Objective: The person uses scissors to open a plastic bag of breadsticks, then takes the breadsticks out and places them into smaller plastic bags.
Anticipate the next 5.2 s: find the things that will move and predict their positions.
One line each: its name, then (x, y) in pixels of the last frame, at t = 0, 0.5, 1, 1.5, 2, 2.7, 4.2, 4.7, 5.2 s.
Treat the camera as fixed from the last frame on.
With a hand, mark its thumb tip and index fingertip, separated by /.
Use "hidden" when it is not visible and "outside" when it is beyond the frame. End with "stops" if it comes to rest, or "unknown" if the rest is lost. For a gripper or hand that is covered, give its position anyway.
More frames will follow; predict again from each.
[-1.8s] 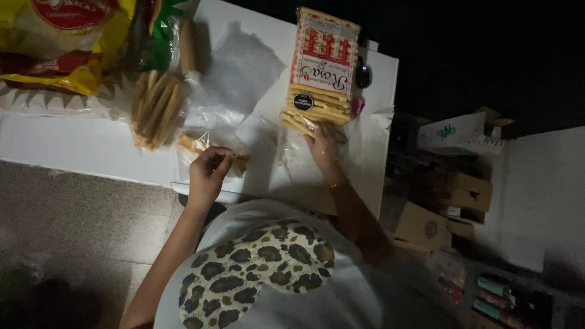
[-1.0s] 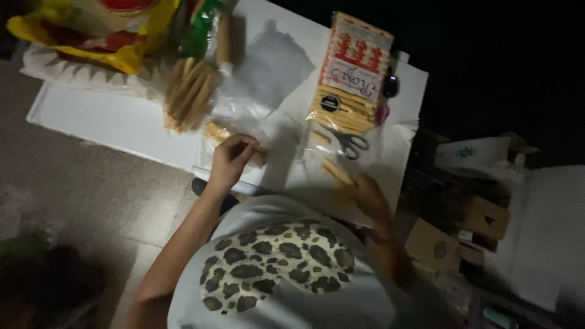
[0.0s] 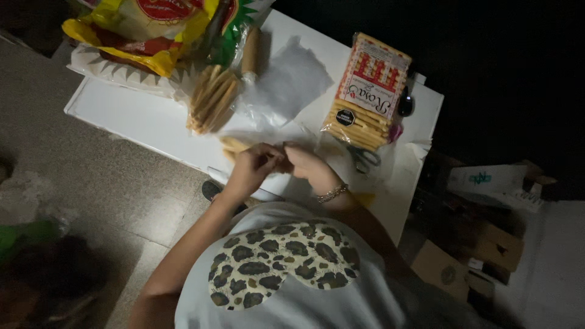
small clear plastic bag with breadsticks: (254, 155) (276, 163) (244, 135) (262, 146) (270, 149) (273, 150) (258, 151) (285, 170) (280, 167)
small bunch of breadsticks: hidden hidden hidden hidden (348, 131) (343, 136) (262, 142) hidden hidden
left hand: (280, 161)/(281, 157) (248, 138)/(252, 137) (245, 133)/(241, 134) (254, 145)/(243, 154) (261, 150)/(250, 155) (267, 152)/(257, 157) (237, 143)/(245, 141) (262, 148)/(269, 149) (260, 148)/(267, 148)
right hand: (270, 150)/(267, 157) (316, 144)/(308, 143) (342, 165)/(344, 157) (350, 142)/(361, 128) (354, 138)/(365, 125) (340, 130)/(340, 135) (265, 155)/(256, 139) (351, 163)/(355, 143) (355, 141)/(360, 131)

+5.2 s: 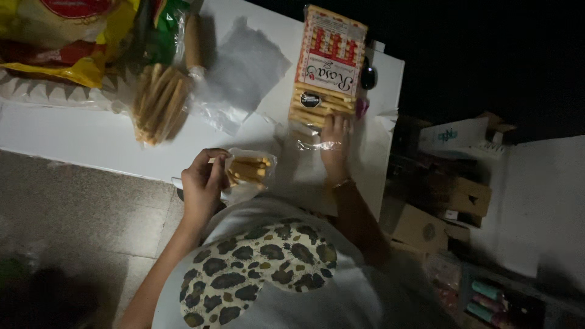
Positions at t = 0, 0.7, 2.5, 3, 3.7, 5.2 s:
small clear plastic bag with breadsticks: (248, 173) (249, 175) (245, 168) (246, 173) (250, 172) (235, 168)
small bunch of breadsticks: (313, 122) (315, 128) (250, 172) (250, 180) (256, 181) hidden
small bunch of breadsticks: hidden hidden hidden (312, 118) (313, 144) hidden
left hand: (223, 157)/(231, 155) (223, 157)/(231, 156) (216, 145)/(222, 144) (220, 151)/(226, 150) (223, 151)/(230, 151) (212, 155)/(213, 154)
right hand: (324, 127)/(326, 116) (330, 126)/(332, 122) (325, 154)/(321, 140) (308, 134)/(313, 117) (319, 143)/(315, 137) (318, 157)/(320, 144)

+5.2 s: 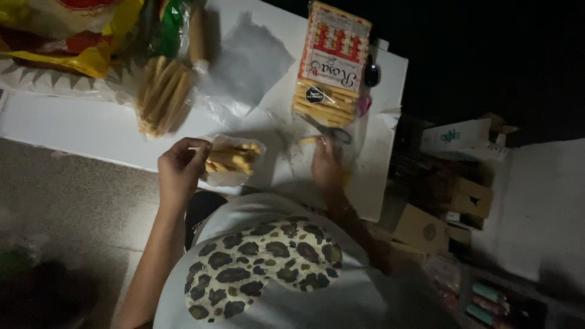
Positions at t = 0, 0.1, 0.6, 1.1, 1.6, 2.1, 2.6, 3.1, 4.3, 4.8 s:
small clear plastic bag with breadsticks: (232, 160) (233, 159) (233, 161) (233, 161) (235, 160) (229, 162) (214, 153) (215, 158) (229, 143) (235, 168)
small bunch of breadsticks: hidden hidden (318, 113) (317, 115) (313, 134) (264, 143) (216, 150) hidden hidden hidden
left hand: (209, 147)/(210, 146) (208, 148)/(211, 147) (210, 148)/(213, 147) (212, 147)/(214, 147) (213, 146)/(216, 144) (210, 143)/(216, 141) (189, 139)/(192, 138) (176, 158)/(173, 153) (198, 126)/(191, 126) (245, 135)/(241, 148)
right hand: (317, 153)/(318, 140) (313, 143)/(313, 133) (315, 121)/(317, 110) (309, 113)/(309, 112) (319, 139)/(315, 133) (271, 144)/(269, 135) (229, 166)/(226, 140) (254, 146)/(249, 147) (274, 142)/(273, 138) (243, 147)/(242, 143)

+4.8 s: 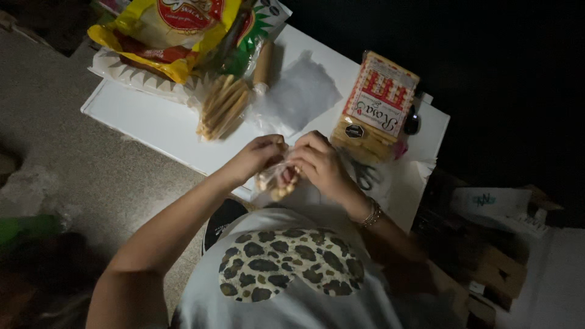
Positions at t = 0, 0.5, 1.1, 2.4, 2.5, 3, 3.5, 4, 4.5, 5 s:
small clear plastic bag with breadsticks: (279, 178) (263, 146) (277, 167) (268, 168) (269, 170) (269, 172) (269, 183) (279, 159) (280, 183) (278, 174)
left hand: (296, 150)/(290, 161) (274, 183)/(265, 172) (283, 176)/(277, 168) (268, 158)/(266, 153) (269, 162)/(267, 154) (266, 164)/(266, 154) (255, 179)/(255, 172) (280, 163)/(281, 160) (281, 162)/(281, 161) (284, 159)/(279, 155)
right hand: (289, 161)/(288, 158) (281, 169)/(281, 173) (293, 156)/(286, 156) (276, 156)/(275, 154) (276, 155)/(276, 156) (279, 162)/(275, 157) (281, 176)/(286, 185) (279, 180)/(283, 182) (274, 162)/(268, 158) (286, 152)/(290, 158)

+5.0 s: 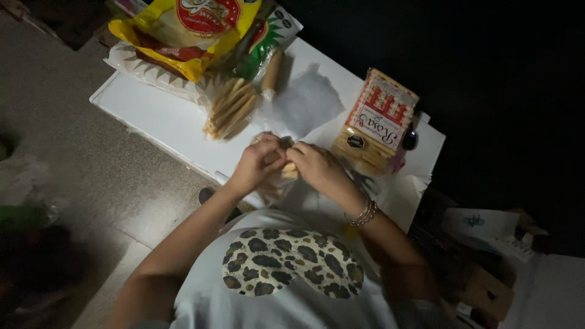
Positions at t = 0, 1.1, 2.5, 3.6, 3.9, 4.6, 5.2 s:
small clear plastic bag with breadsticks: (282, 175) (244, 153) (255, 144) (266, 164) (267, 169) (267, 156) (207, 86)
left hand: (288, 162)/(284, 158) (265, 151)/(263, 148) (265, 141)/(261, 139) (262, 153)/(264, 147) (260, 154)/(259, 147) (271, 164)/(265, 135) (206, 106)/(196, 105)
right hand: (291, 154)/(294, 161) (267, 146)/(267, 143) (274, 154)/(277, 152) (276, 161)/(278, 168) (281, 165)/(282, 171) (274, 156)/(272, 160) (315, 185)/(308, 181)

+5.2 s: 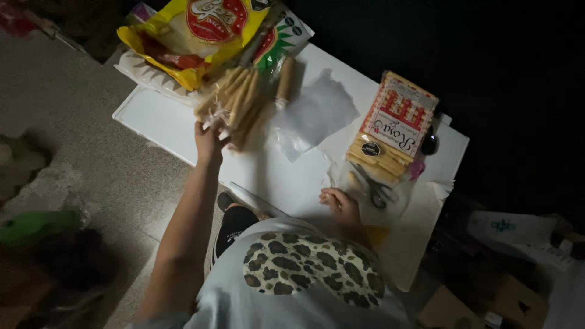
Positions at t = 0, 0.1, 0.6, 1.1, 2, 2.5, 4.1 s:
white wrapped egg tray: (157, 80) (157, 80) (157, 80) (152, 64) (145, 65) stops
empty small clear plastic bag: hidden hidden hidden hidden (317, 113) (317, 118) (262, 207)
left hand: (219, 118)/(211, 116) (222, 120)/(214, 120) (194, 135)/(185, 130) (177, 66)/(145, 67) (171, 105)/(157, 97) (208, 153)/(205, 146) (265, 203)/(251, 199)
right hand: (328, 195)/(322, 191) (327, 199)/(321, 197) (336, 198)/(331, 196) (336, 199)/(331, 199) (310, 161)/(315, 153) (320, 120)/(332, 114) (278, 198)/(278, 203)

